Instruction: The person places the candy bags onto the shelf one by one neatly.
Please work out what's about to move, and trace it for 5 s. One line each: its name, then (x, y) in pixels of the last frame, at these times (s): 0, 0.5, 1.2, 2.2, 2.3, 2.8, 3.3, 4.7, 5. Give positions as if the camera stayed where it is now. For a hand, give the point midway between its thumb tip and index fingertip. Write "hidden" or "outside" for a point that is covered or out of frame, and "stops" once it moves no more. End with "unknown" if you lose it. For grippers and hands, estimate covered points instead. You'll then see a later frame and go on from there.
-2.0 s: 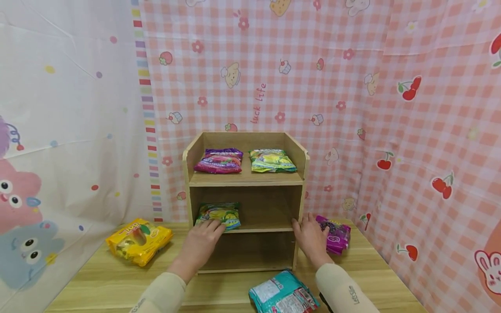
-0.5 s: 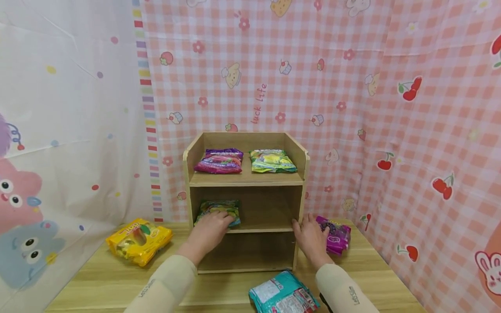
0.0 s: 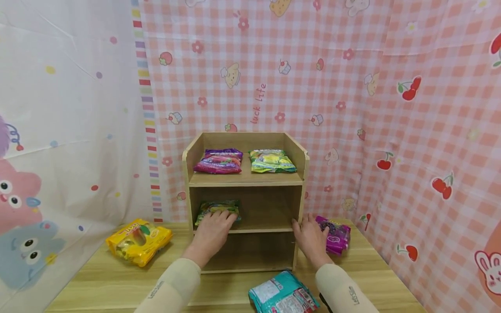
left hand: (232, 218) (232, 219) (236, 224) (233, 225) (234, 225) (234, 224) (233, 225) (197, 214) (195, 213)

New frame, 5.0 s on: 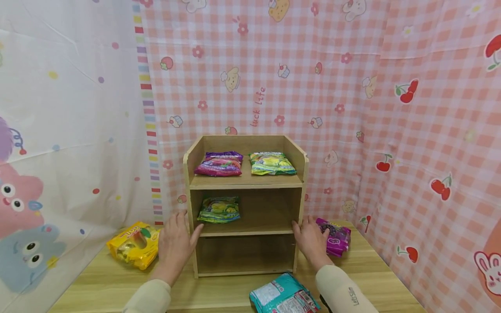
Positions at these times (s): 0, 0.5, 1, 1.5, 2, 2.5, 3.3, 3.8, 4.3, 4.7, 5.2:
teal Fox's candy bag: (284, 299) (284, 299) (284, 299) (284, 299) (284, 299) (284, 299) (284, 299) (283, 301) (272, 290) (263, 281) hidden

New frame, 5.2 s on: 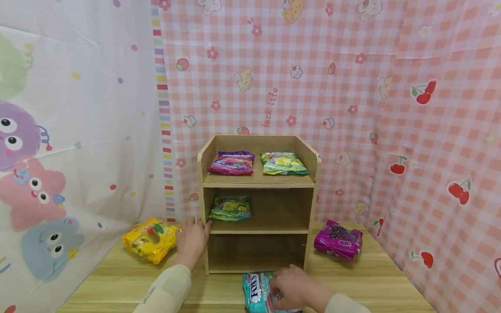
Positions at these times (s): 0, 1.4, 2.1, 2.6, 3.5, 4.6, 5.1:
teal Fox's candy bag: hidden (269, 294) (269, 293) (262, 287) (256, 268) (280, 225) (282, 220)

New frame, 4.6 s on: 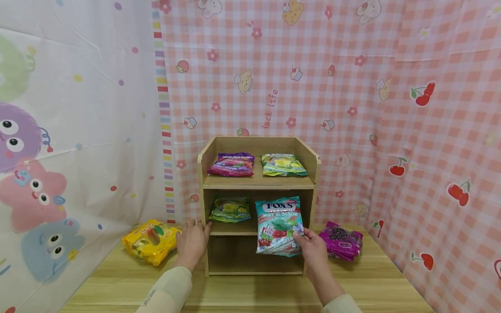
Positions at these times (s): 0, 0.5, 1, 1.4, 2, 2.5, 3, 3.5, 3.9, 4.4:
teal Fox's candy bag: (279, 226) (282, 222) (281, 224) (281, 223) (281, 223) (281, 218) (281, 215) stops
right hand: (292, 228) (300, 221) (298, 222) (277, 234) (279, 233) (278, 230) (276, 231) (272, 233) stops

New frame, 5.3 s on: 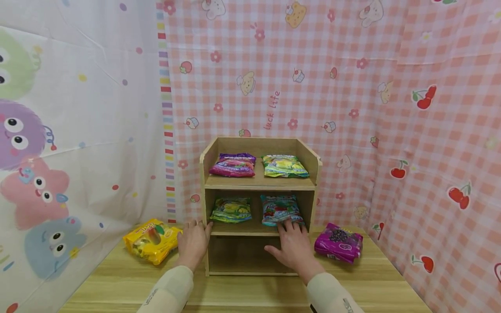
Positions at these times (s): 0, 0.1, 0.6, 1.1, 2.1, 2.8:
right hand: (270, 232) (270, 232) (272, 233) (278, 231) (317, 230) (330, 246)

